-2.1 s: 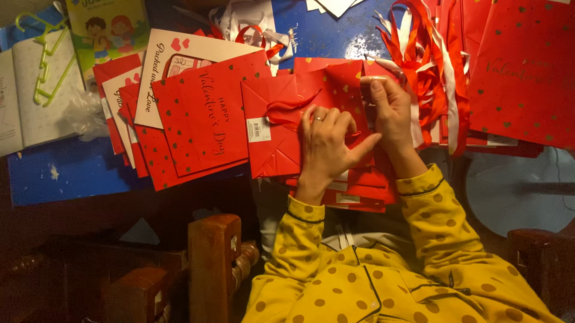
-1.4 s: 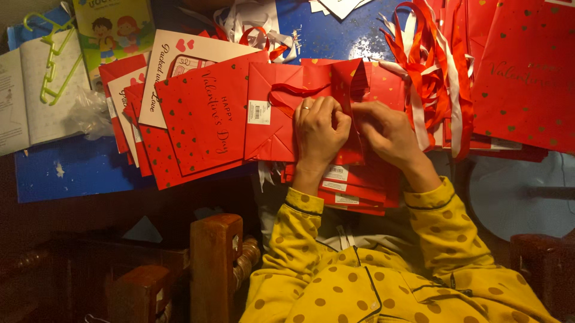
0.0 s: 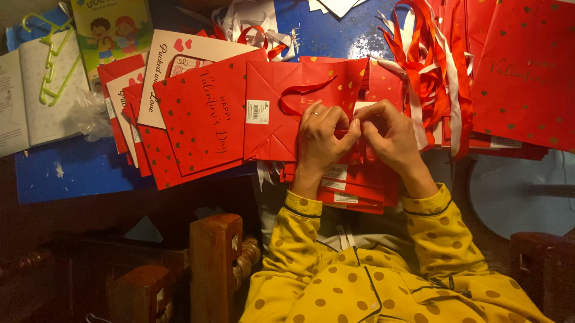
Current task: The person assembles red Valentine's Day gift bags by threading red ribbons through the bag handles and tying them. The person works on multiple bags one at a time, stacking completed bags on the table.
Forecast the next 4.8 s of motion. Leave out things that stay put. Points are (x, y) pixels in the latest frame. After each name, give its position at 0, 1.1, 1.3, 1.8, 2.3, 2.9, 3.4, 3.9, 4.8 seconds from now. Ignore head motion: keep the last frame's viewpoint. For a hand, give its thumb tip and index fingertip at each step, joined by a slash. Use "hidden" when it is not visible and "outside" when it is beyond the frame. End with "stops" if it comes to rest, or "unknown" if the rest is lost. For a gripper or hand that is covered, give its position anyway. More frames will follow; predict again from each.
red ribbon handle: (292, 92) (308, 99) (308, 99) (308, 99) (309, 99) (314, 95) (319, 93) (330, 102) hidden
left hand: (357, 121)/(342, 128) (354, 122)/(346, 123) (354, 123)/(345, 125) (354, 123)/(345, 126) (358, 123)/(349, 126) (360, 123)/(350, 124) (354, 121)/(353, 113) (355, 123)/(354, 114) (364, 128)/(357, 117)
right hand: (364, 122)/(361, 115) (362, 130)/(364, 122) (362, 130)/(364, 122) (364, 127)/(363, 120) (367, 135)/(365, 114) (369, 117)/(372, 115) (365, 135)/(362, 121) (375, 122)/(371, 110) (365, 131)/(366, 107)

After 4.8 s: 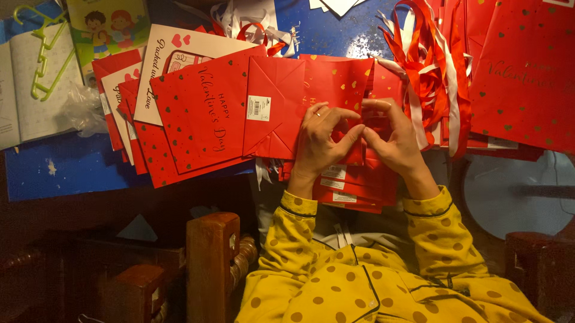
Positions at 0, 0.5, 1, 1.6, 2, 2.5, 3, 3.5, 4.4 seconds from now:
left hand: (362, 127)/(355, 117) (364, 127)/(350, 127) (351, 132)/(348, 125) (349, 130)/(345, 125) (351, 133)/(348, 127) (351, 133)/(347, 127) (350, 132)/(346, 127) (350, 133)/(346, 128) (351, 132)/(350, 123)
right hand: (363, 131)/(364, 107) (362, 127)/(365, 99) (362, 127)/(365, 92) (358, 132)/(358, 125) (367, 120)/(366, 113) (363, 122)/(364, 120) (362, 133)/(363, 125) (361, 129)/(361, 117) (371, 114)/(370, 113)

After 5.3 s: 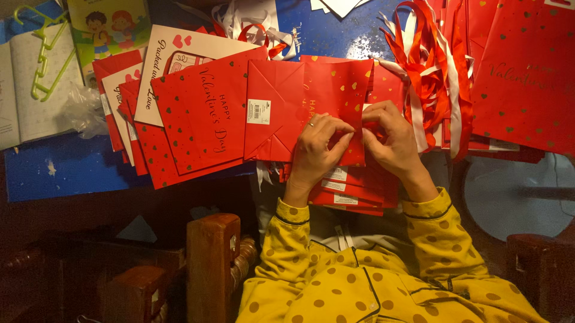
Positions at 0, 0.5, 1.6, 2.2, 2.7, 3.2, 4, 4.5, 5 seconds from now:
left hand: (349, 135)/(348, 129) (349, 138)/(351, 130) (349, 137)/(352, 131) (348, 132)/(349, 125) (346, 127)/(338, 117) (350, 131)/(340, 120) (354, 127)/(340, 118) (349, 120)/(340, 116) (352, 146)/(345, 148)
right hand: (363, 131)/(362, 121) (362, 137)/(362, 128) (370, 136)/(365, 125) (369, 137)/(363, 125) (362, 136)/(361, 127) (369, 134)/(367, 126) (371, 125)/(365, 116) (461, 53)/(479, 24) (368, 116)/(354, 105)

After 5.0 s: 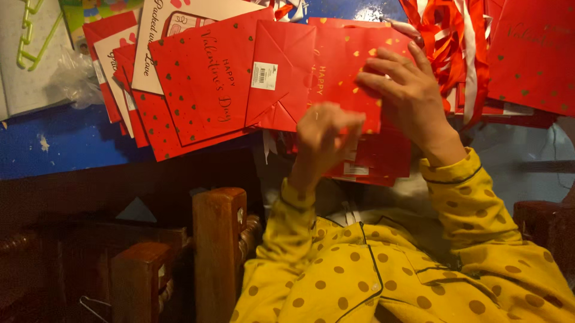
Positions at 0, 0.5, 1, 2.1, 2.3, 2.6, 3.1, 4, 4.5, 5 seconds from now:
red Valentine's gift bag: (318, 76) (334, 91) (316, 113) (311, 111) (310, 111) (314, 110) (310, 112) (313, 113) stops
red ribbon handle: hidden (395, 122) (367, 114) (338, 113) (330, 113) (344, 112) (339, 121) (335, 112) (325, 115) (342, 119)
left hand: (360, 116)/(354, 117) (359, 119)/(360, 104) (373, 115)/(358, 106) (329, 111)/(329, 114) (320, 107)/(321, 111) (332, 106)/(335, 93) (332, 97)/(331, 96) (362, 101)/(355, 101) (359, 103)/(355, 99) (361, 105)/(355, 94)
right hand: (375, 87)/(362, 74) (399, 101)/(401, 73) (398, 100)/(396, 78) (363, 109)/(363, 109) (370, 113)/(364, 110) (367, 103)/(362, 101) (366, 104)/(363, 104) (368, 104)/(366, 104) stops

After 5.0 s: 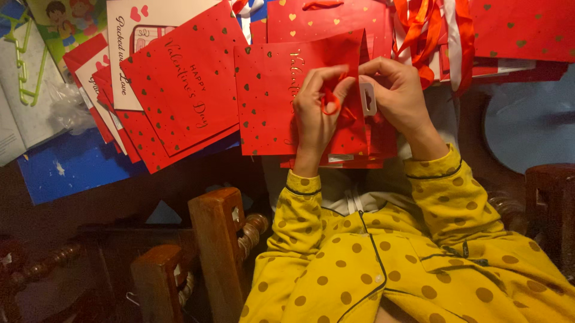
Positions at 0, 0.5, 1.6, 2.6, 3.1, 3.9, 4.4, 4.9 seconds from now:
red Valentine's gift bag: (301, 97) (300, 98) (298, 100) (293, 90) (287, 86) stops
red ribbon handle: (331, 101) (330, 110) (341, 112) (283, 53) (283, 44) (298, 38) (297, 40) (296, 45)
left hand: (348, 83)/(340, 72) (346, 85)/(343, 74) (348, 88)/(346, 76) (357, 105)/(342, 94) (339, 94)/(330, 95) (338, 97)/(329, 99) (344, 97)/(335, 102) (343, 97)/(334, 103)
right hand: (360, 79)/(357, 78) (361, 81)/(359, 78) (358, 80)/(359, 76) (358, 80)/(354, 65) (346, 105)/(347, 91) (345, 108)/(347, 94) (366, 84)/(370, 79) (352, 106)/(352, 97)

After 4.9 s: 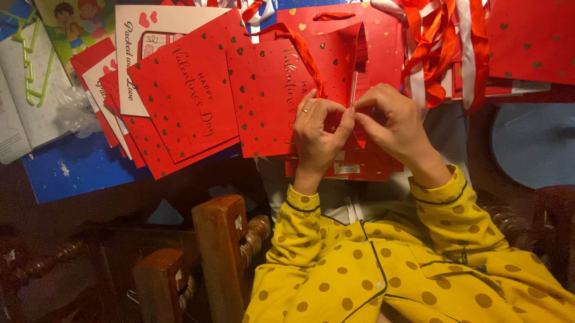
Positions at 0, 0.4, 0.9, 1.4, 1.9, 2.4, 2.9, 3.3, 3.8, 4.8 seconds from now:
red ribbon handle: (305, 54) (299, 62) (302, 68) (303, 66) (314, 77) (315, 80) (318, 87) hidden hidden hidden
left hand: (350, 108)/(341, 113) (352, 108)/(342, 117) (353, 108)/(342, 118) (349, 108)/(340, 114) (352, 109)/(342, 116) (351, 109)/(341, 117) (350, 108)/(340, 116) (350, 109)/(341, 116) (365, 117)/(347, 114) (351, 113)/(347, 105)
right hand: (359, 116)/(359, 107) (365, 109)/(367, 94) (372, 99)/(378, 95) (356, 119)/(358, 103) (378, 98)/(378, 90) (361, 109)/(364, 103) (354, 116)/(359, 107) (365, 109)/(368, 95) (364, 109)/(368, 97) (365, 110)/(365, 99)

